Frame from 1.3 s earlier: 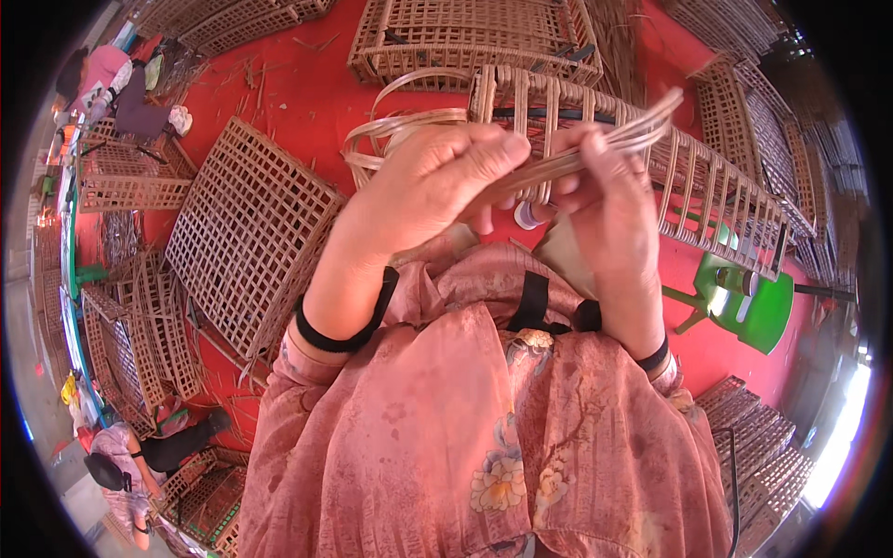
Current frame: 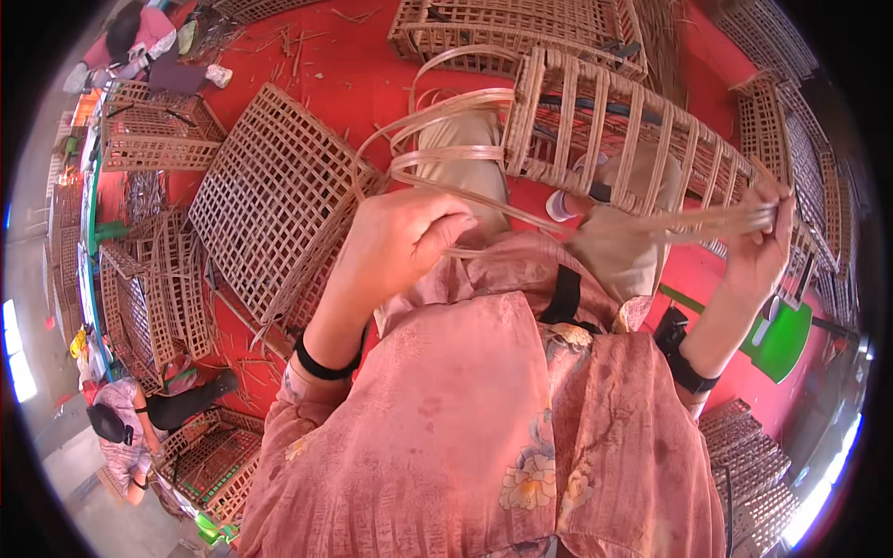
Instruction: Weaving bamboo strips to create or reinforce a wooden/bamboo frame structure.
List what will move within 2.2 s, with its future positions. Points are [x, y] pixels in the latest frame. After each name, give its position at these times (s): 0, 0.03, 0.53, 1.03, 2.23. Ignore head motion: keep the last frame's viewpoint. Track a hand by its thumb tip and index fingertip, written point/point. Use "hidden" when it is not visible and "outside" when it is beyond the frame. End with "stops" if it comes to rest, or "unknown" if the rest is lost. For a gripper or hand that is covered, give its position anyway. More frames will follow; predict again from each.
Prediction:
bunch of long bamboo strips: [572, 234] [564, 238] [464, 262] [199, 190] hidden
left hand: [455, 218]/[448, 209] [451, 213]/[443, 202] [452, 145]/[449, 163] [138, 196]/[167, 180] [86, 84]/[152, 5]
right hand: [788, 198]/[780, 193] [791, 204]/[782, 199] [751, 311]/[735, 315] [511, 184]/[506, 69] unknown

